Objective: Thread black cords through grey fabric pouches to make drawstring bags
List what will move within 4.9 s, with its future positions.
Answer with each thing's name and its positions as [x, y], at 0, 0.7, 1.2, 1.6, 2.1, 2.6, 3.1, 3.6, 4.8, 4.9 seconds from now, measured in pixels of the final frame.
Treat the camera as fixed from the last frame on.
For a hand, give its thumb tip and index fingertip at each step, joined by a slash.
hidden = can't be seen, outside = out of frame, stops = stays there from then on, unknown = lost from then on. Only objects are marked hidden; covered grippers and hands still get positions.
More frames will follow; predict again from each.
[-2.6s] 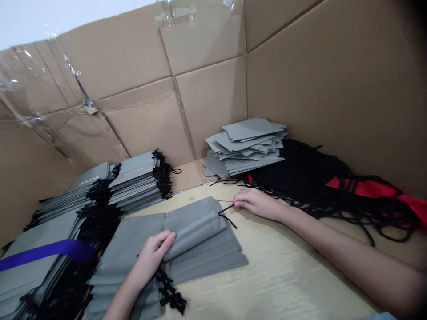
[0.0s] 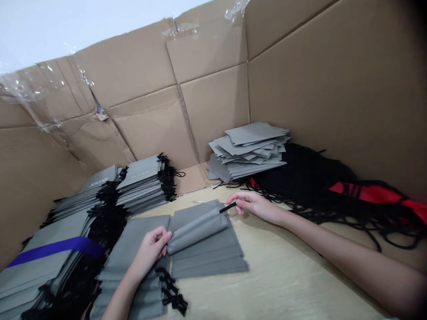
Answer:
grey fabric pouch: [197, 227] [209, 211] [207, 211] [201, 212] [200, 212] [201, 210] stops
black drawstring cord: [228, 207] [239, 202] stops
left hand: [172, 231]/[164, 245] [163, 226]/[160, 238] [177, 239]/[175, 240] [174, 245]/[169, 247] [165, 247]/[156, 253] [160, 245]/[151, 252] [164, 254]/[160, 249] [165, 247]/[164, 249] [163, 241]/[162, 248] [159, 242]/[158, 250]
right hand: [234, 200]/[227, 203] [241, 191]/[235, 186] [238, 196]/[230, 190] [241, 191]/[234, 188] [242, 195]/[241, 195] stops

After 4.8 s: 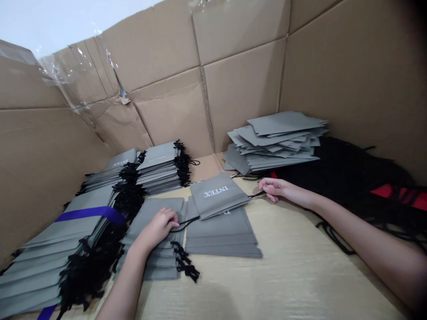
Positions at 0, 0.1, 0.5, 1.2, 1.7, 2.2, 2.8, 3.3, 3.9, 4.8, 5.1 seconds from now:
grey fabric pouch: [218, 196] [219, 196] [217, 197] [221, 197] [218, 204] [199, 221] [196, 232] [200, 230] [220, 241] [221, 237] [229, 240]
black drawstring cord: [256, 195] [257, 195] [256, 196] [256, 197] [259, 190] [243, 206] [235, 205] [240, 212] [235, 209] [237, 211] [239, 211]
left hand: [179, 221]/[177, 226] [175, 222]/[174, 228] [167, 225]/[170, 231] [207, 214]/[212, 208] [248, 197]/[249, 197] [236, 211]/[237, 220] [236, 213]/[241, 215] [233, 219]/[235, 218] [234, 209]/[236, 220] [237, 206]/[241, 222] [241, 208]/[244, 220]
right hand: [264, 188]/[260, 190] [264, 188]/[260, 190] [264, 189]/[260, 191] [262, 188]/[259, 191] [268, 182]/[265, 183] [251, 195]/[249, 193] [237, 206]/[242, 205] [243, 212]/[250, 208] [236, 209]/[236, 208] [239, 217]/[239, 213] [240, 214]/[242, 216]

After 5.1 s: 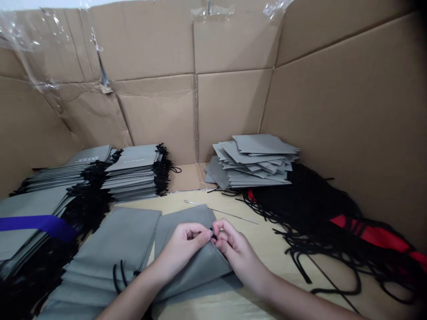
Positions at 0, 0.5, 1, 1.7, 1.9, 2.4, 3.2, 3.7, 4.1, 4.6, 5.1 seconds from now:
grey fabric pouch: [197, 269] [200, 276] [202, 287] [195, 283] [196, 283] [195, 282] [199, 286] [201, 293] [201, 284] [200, 291] [199, 288]
black drawstring cord: [213, 234] [216, 241] [215, 246] [212, 236] [211, 236] [209, 233] [206, 236] [210, 240] [211, 236] [213, 241] [209, 240]
left hand: [215, 232]/[217, 244] [216, 235]/[216, 242] [214, 244]/[205, 240] [212, 234]/[192, 235] [213, 234]/[192, 237] [218, 238]/[200, 235] [210, 242]/[198, 235] [209, 246]/[204, 243] [212, 240]/[204, 236] [210, 245]/[210, 244] [208, 245]/[209, 241]
right hand: [214, 237]/[215, 239] [222, 238]/[219, 243] [219, 241]/[211, 244] [213, 236]/[210, 231] [211, 239]/[210, 236] [210, 236]/[212, 237] [207, 236]/[208, 235] [209, 240]/[210, 239] [211, 237]/[212, 235] [215, 240]/[213, 242] [211, 238]/[215, 244]

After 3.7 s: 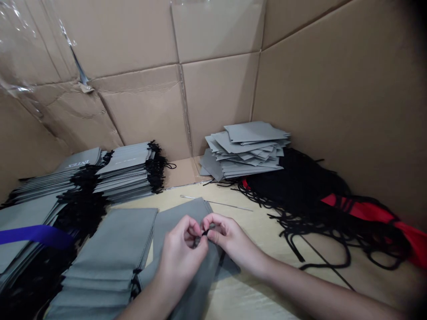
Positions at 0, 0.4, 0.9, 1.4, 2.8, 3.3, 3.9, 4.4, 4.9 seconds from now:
grey fabric pouch: [198, 283] [196, 275] [196, 282] [195, 279] [192, 277] [195, 283] [190, 278] stops
left hand: [204, 237]/[199, 235] [206, 232]/[198, 229] [205, 237]/[204, 236] [203, 237]/[203, 232] [210, 228]/[201, 229] [208, 234]/[205, 232] [205, 230]/[200, 228] stops
right hand: [204, 232]/[205, 230] [204, 229]/[207, 226] [208, 231]/[207, 234] [205, 229]/[210, 235] [208, 223]/[211, 225] [209, 228]/[213, 235] [205, 225]/[209, 227] stops

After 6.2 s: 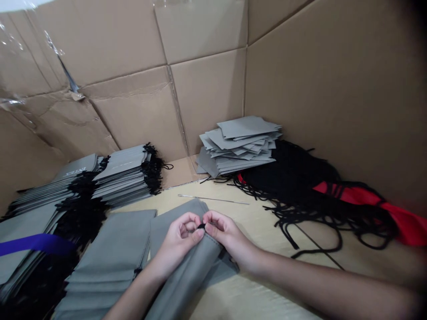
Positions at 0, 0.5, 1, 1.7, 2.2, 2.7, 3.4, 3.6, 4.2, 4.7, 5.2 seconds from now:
grey fabric pouch: [189, 276] [194, 276] [195, 273] [194, 273] [195, 275] [190, 270] [193, 275] [194, 277] [200, 273] [196, 279] [204, 278]
black drawstring cord: [202, 227] [201, 228] [201, 227] [201, 229] [199, 228] [200, 227] [204, 235] [206, 238] [207, 236] [208, 241] [210, 239]
left hand: [207, 229]/[200, 227] [203, 230]/[198, 230] [204, 230]/[197, 228] [201, 232]/[200, 229] [197, 231]/[200, 231] [196, 229]/[199, 229] [202, 236]/[199, 240] [204, 238]/[203, 242] [202, 238]/[208, 235] [204, 239]/[209, 241] [206, 241]/[209, 240]
right hand: [203, 224]/[206, 226] [202, 225]/[207, 227] [202, 225]/[207, 225] [203, 228]/[206, 230] [202, 227]/[203, 230] [203, 222]/[205, 225] [205, 233]/[206, 235] [204, 235]/[206, 236] [205, 231]/[208, 234] [208, 243]/[210, 238] [213, 232]/[212, 237]

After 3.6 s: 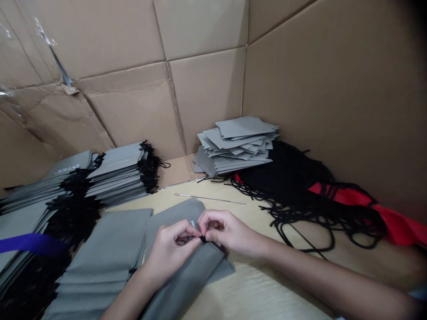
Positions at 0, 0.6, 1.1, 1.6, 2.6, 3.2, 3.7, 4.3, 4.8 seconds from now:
grey fabric pouch: [189, 277] [197, 273] [192, 280] [200, 279] [194, 275] [194, 280] stops
black drawstring cord: [203, 238] [204, 235] [205, 241] [207, 239] [198, 233] [198, 230] [197, 230] stops
left hand: [201, 238]/[200, 242] [199, 238]/[205, 235] [200, 239]/[206, 241] [203, 241]/[206, 240] [197, 233]/[198, 234] [196, 233]/[196, 233] [197, 232]/[198, 229] [194, 231]/[197, 229] [194, 230]/[197, 228]
right hand: [201, 235]/[203, 236] [202, 231]/[205, 234] [205, 243]/[207, 238] [210, 233]/[209, 236] [202, 236]/[201, 229] [201, 227]/[203, 230] stops

